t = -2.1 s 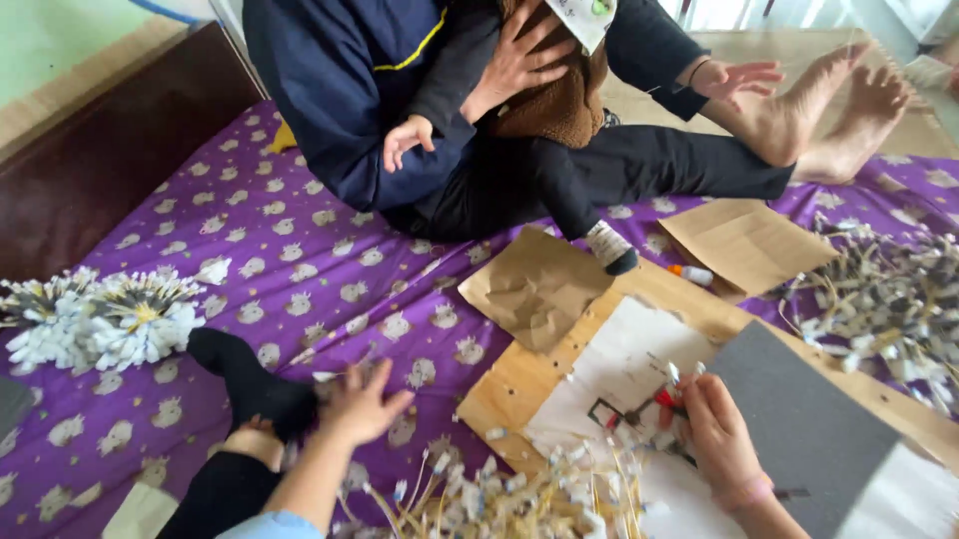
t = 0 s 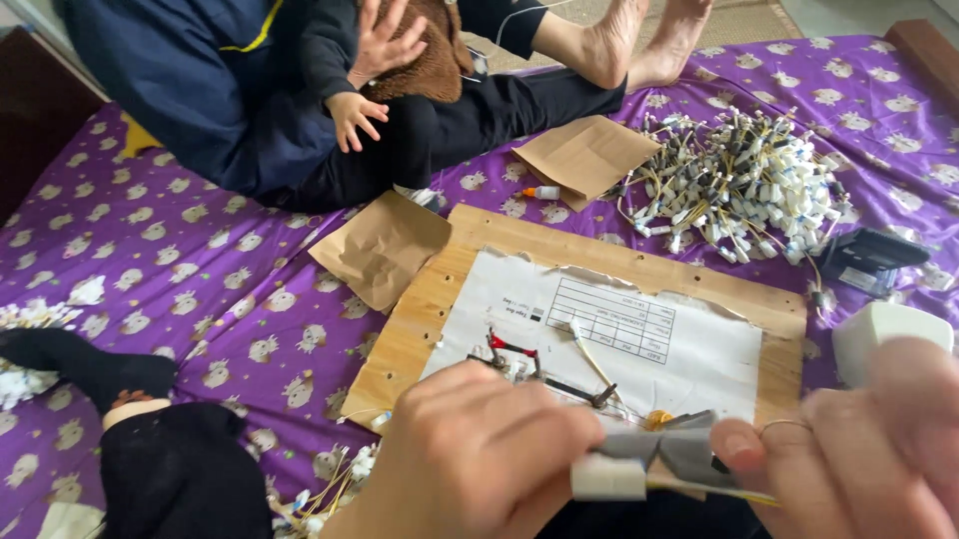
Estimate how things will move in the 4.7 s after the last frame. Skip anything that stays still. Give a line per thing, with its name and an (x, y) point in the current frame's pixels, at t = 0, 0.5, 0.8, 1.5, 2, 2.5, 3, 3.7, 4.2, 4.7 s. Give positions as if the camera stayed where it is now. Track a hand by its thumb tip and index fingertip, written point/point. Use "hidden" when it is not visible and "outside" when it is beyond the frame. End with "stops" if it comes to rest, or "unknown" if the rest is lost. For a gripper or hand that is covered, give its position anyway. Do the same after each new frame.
dark gray foam sheet with brown backing: (659, 452) (559, 533) outside outside outside outside outside outside outside outside
yellow wire with white connectors: (689, 487) outside outside outside outside outside outside outside (518, 529) (526, 487)
left hand: (584, 439)/(584, 447) outside outside outside outside outside outside outside outside outside
right hand: (757, 415)/(795, 445) outside outside outside outside outside outside outside (512, 510)/(505, 520) (593, 427)/(545, 456)

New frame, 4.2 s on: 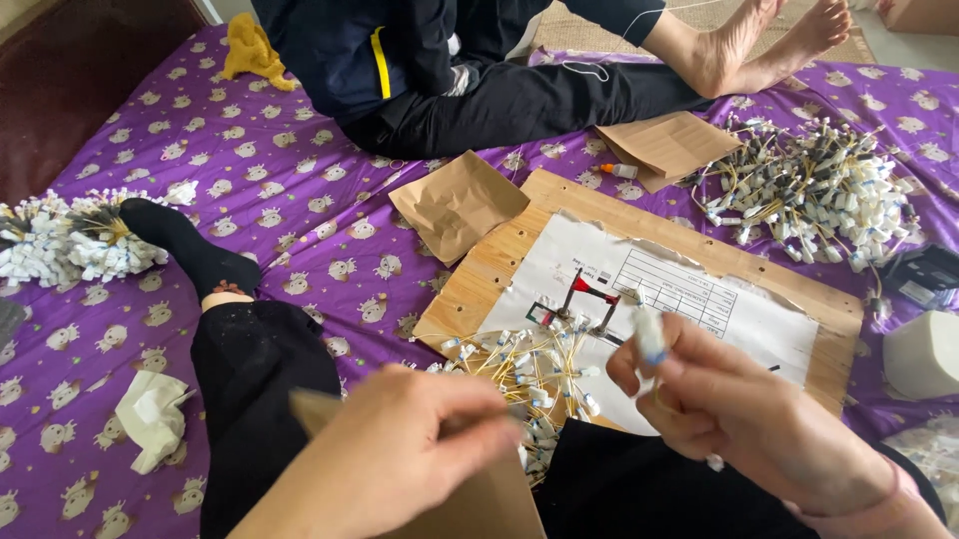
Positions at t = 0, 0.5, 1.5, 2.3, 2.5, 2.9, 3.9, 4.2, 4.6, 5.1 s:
dark gray foam sheet with brown backing: (450, 487) (453, 464) (474, 473) (474, 473) (475, 481) (466, 477) (475, 434) stops
yellow wire with white connectors: (664, 382) (684, 344) (586, 286) (602, 296) stops
small gray foam strip: hidden hidden hidden hidden hidden outside (639, 328) (614, 338) (596, 305) (596, 306)
left hand: (523, 437)/(486, 459) outside/(559, 487) (569, 276)/(570, 285) outside outside outside (639, 328)/(626, 341) (613, 338)/(612, 331) (597, 301)/(595, 307) (593, 298)/(593, 306)
right hand: (662, 365)/(648, 377) (754, 301)/(713, 316) (606, 295)/(603, 287) (607, 306)/(609, 300) (608, 306)/(610, 300) (604, 304)/(605, 296) (612, 301)/(618, 275) (615, 302)/(615, 287) (616, 306)/(611, 303) (615, 303)/(609, 303)

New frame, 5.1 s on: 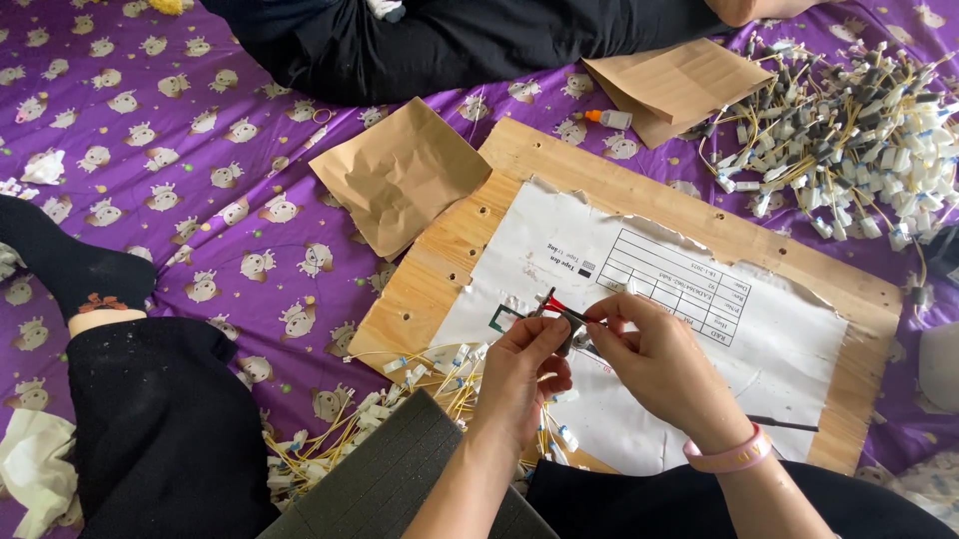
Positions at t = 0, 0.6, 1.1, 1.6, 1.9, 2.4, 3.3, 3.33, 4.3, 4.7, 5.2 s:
yellow wire with white connectors: (581, 317) (582, 321) (571, 365) (579, 369) (563, 369) (560, 383) (594, 419) (595, 419) (686, 376) (715, 362) (715, 362)
yellow wire with white connectors: hidden hidden hidden hidden hidden hidden hidden hidden (393, 378) (520, 388) (564, 314)
small gray foam strip: (569, 332) (573, 323) (561, 368) (570, 393) (562, 385) (554, 397) hidden hidden hidden hidden hidden
left hand: (566, 323)/(565, 329) (557, 329)/(556, 374) (566, 356)/(567, 358) (573, 402)/(547, 390) (564, 396)/(531, 330) (539, 377)/(567, 353) (592, 445)/(620, 430) (591, 448)/(617, 430) (379, 367)/(381, 365) (512, 471)/(504, 464) (509, 510)/(505, 482)
right hand: (595, 333)/(587, 328) (597, 330)/(593, 336) (583, 391)/(579, 389) (600, 387)/(599, 397) (595, 397)/(593, 406) (577, 409)/(575, 412) (596, 430)/(598, 445) (594, 430)/(595, 446) (664, 321)/(659, 276) (533, 366)/(504, 372) (596, 330)/(574, 322)

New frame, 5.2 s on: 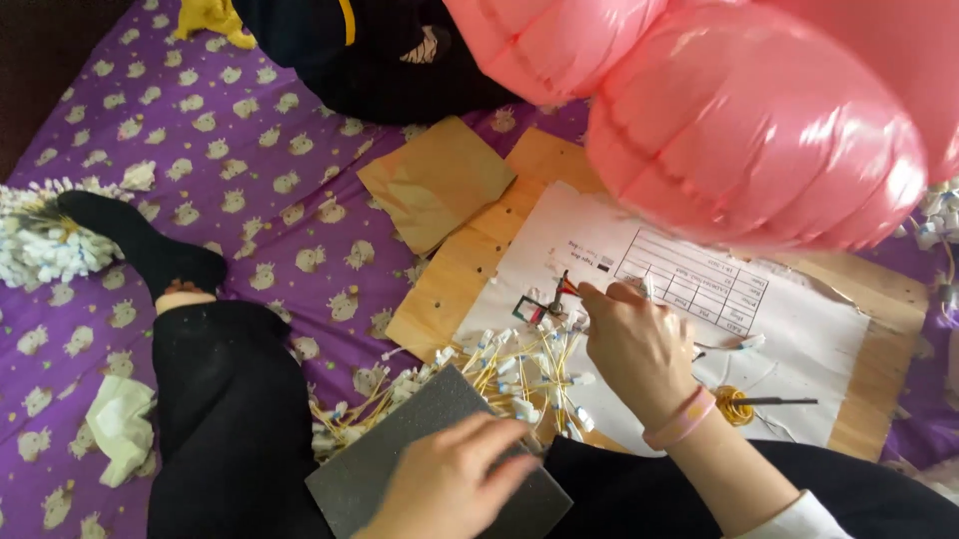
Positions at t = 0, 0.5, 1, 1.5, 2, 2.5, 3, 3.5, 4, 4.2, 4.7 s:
dark gray foam sheet with brown backing: (435, 467) (420, 522) (417, 514) (422, 501) (446, 412) stops
yellow wire with white connectors: (581, 295) (589, 287) (585, 287) (587, 286) (586, 297) (602, 303) (594, 296) stops
small gray foam strip: hidden hidden hidden hidden (523, 483) (611, 357) (587, 316) (583, 312) (582, 309) (581, 310) (579, 297)
left hand: (525, 459)/(523, 436) outside outside outside (505, 469)/(506, 473) (600, 365)/(608, 359) (584, 314)/(581, 334) (583, 305)/(578, 326) (579, 302)/(577, 322) (581, 293)/(578, 320) (546, 288)/(588, 332)
right hand: (611, 309)/(590, 303) (607, 303)/(592, 283) (604, 303)/(589, 284) (605, 301)/(589, 284) (613, 327)/(590, 280) (602, 315)/(627, 236) (612, 309)/(594, 307) (613, 308)/(592, 308) (612, 308)/(590, 306) (613, 310)/(591, 306) (613, 301)/(608, 301)

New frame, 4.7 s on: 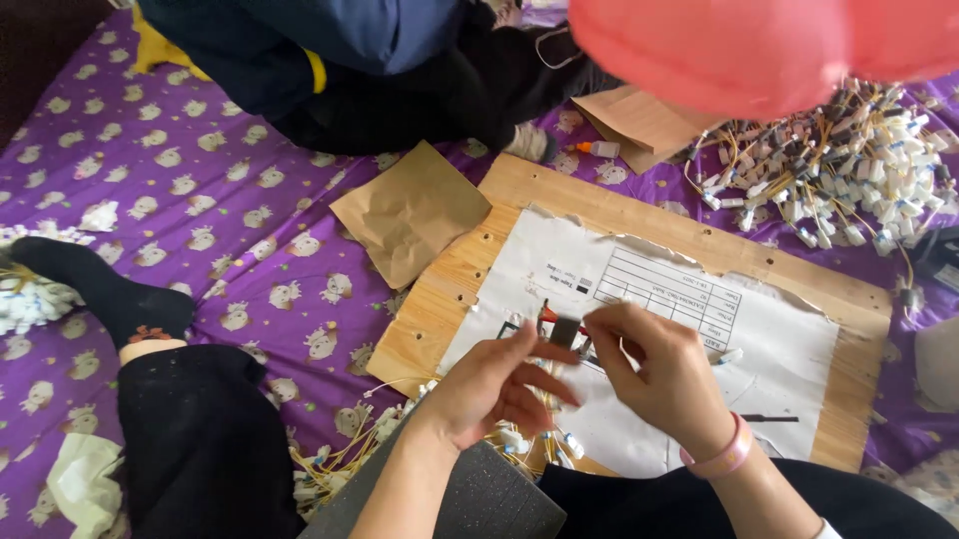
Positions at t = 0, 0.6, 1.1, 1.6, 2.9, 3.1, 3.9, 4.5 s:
dark gray foam sheet with brown backing: (457, 494) (457, 494) (457, 494) (457, 494) (429, 506) (422, 504) (425, 507) (432, 493)
yellow wire with white connectors: (578, 326) (573, 357) (556, 378) (565, 386) (701, 365) stops
yellow wire with white connectors: hidden hidden hidden hidden (568, 340) (580, 329) (576, 327) (586, 332)
small gray foam strip: (563, 332) (567, 371) (550, 379) (563, 393) hidden hidden hidden hidden
left hand: (531, 327)/(574, 366) (570, 370)/(568, 328) (525, 331)/(555, 327) (571, 419)/(589, 343) outside outside outside (580, 386)/(583, 365)
right hand: (597, 334)/(592, 334) (599, 365)/(589, 365) (585, 376)/(567, 376) (579, 389)/(588, 405) (565, 372)/(560, 358) (594, 323)/(586, 324) (591, 340)/(585, 344) (587, 341)/(592, 322)

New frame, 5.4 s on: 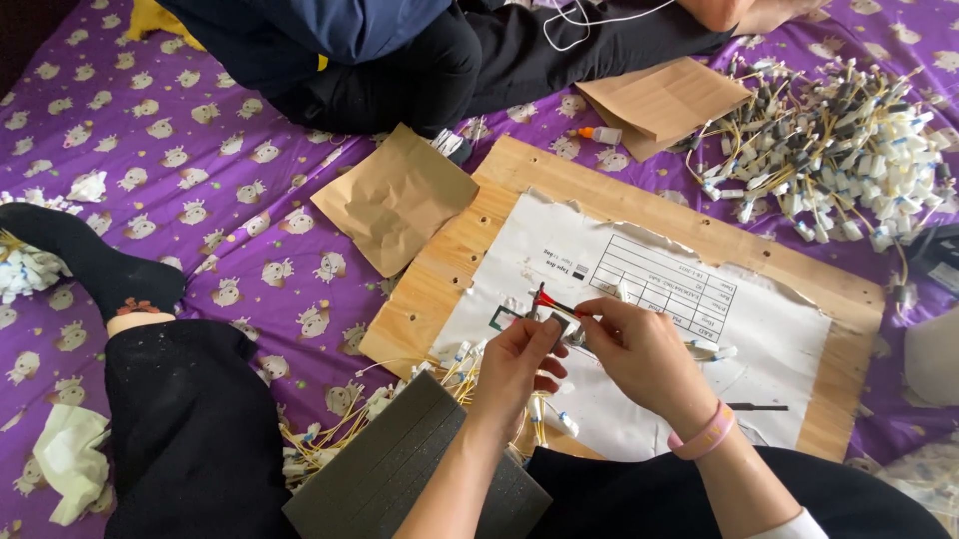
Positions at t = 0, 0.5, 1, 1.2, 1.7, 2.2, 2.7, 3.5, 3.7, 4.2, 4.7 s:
yellow wire with white connectors: (572, 313) (574, 313) (577, 313) (576, 311) (573, 310) (565, 336) (572, 339) (567, 342) (572, 353) (584, 345) (576, 324)
small gray foam strip: (557, 326) (562, 324) (560, 320) (560, 318) (561, 316) (547, 338) (553, 341) (550, 346) (558, 357) (567, 347) hidden
left hand: (556, 322)/(561, 340) (556, 312)/(564, 334) (556, 317)/(557, 339) (554, 313)/(558, 335) (566, 319)/(555, 363) (526, 294)/(553, 325) (562, 346)/(541, 301) (538, 327)/(546, 294) (566, 377)/(570, 317) (567, 374)/(559, 361) (496, 365)/(492, 372)
right hand: (589, 329)/(579, 319) (592, 328)/(579, 321) (589, 323)/(577, 327) (592, 323)/(577, 325) (591, 323)/(582, 324) (575, 340)/(573, 343) (580, 340)/(577, 344) (572, 348)/(569, 357) (579, 351)/(576, 363) (584, 344)/(587, 358) (589, 339)/(564, 317)

